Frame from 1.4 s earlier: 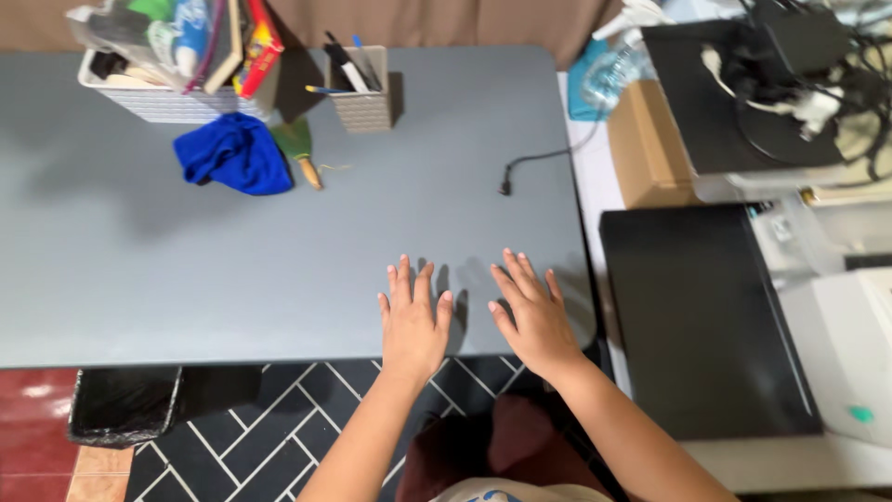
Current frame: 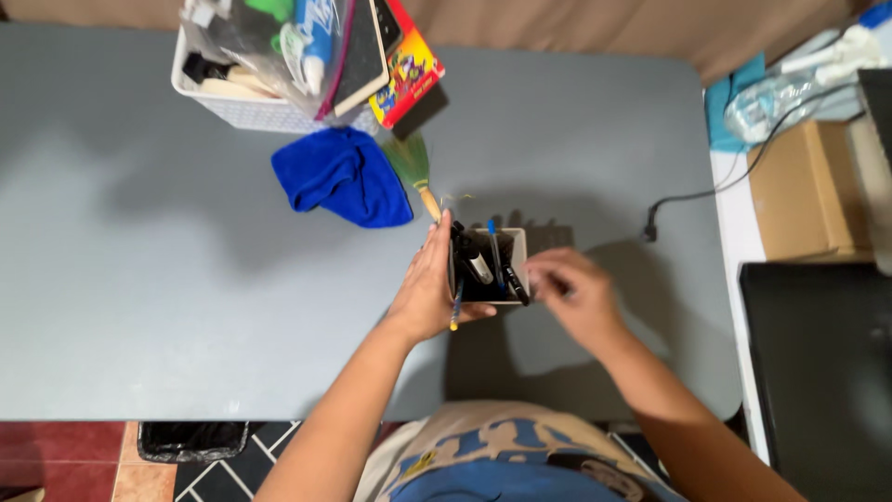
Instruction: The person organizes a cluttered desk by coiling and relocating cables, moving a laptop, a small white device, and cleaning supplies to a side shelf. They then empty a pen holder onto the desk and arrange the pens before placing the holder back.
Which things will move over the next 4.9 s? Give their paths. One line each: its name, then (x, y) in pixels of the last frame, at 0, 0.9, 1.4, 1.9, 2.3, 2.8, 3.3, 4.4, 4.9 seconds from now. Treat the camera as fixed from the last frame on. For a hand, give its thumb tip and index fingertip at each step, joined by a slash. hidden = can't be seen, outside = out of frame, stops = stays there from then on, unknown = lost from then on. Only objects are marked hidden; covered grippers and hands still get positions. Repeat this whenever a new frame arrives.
beige pen holder: (489, 265) (490, 295) (473, 312) (473, 312) (473, 312) (473, 312) (468, 314) (478, 300) (479, 295)
black marker: (516, 284) (554, 201) (488, 240) stops
thin blue paintbrush: (456, 304) (447, 280) (444, 265) (400, 245) (380, 238) (429, 270) (437, 245) stops
bunch of pens and markers: (475, 255) (474, 283) (477, 282) (472, 281) (467, 285) (454, 286) (452, 287) (562, 255) (549, 251)
left hand: (488, 319)/(440, 213) (468, 283)/(463, 256) (459, 258)/(475, 239) (372, 209)/(412, 195) (388, 201)/(405, 202) (432, 262)/(437, 232) (433, 268)/(444, 249) (449, 349)/(460, 252) (452, 344)/(463, 250)
right hand: (531, 277)/(525, 266) (599, 230)/(594, 220) (478, 311)/(493, 239) (467, 319)/(474, 257) (460, 311)/(454, 267) (445, 310)/(437, 278) (433, 295)/(436, 274) (598, 242)/(616, 242) (575, 243)/(578, 225)

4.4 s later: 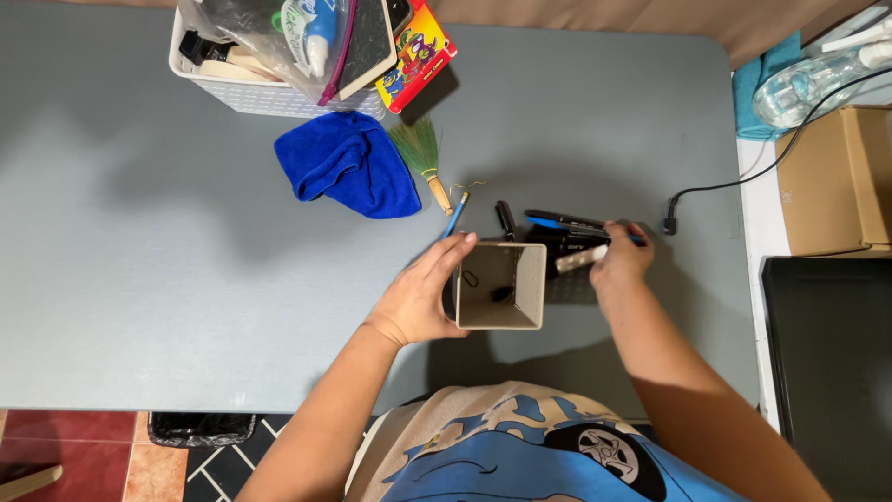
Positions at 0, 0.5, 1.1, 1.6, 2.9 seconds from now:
beige pen holder: (500, 286) (502, 280) (511, 301) (496, 300) (304, 315)
left hand: (463, 334)/(475, 235) (466, 329)/(479, 232) (475, 338)/(499, 236) (467, 339)/(477, 237) (375, 348)/(327, 244)
right hand: (613, 223)/(632, 223) (594, 224)/(598, 206) (501, 299)/(492, 291) (479, 290)/(474, 290) (407, 289)/(406, 273)

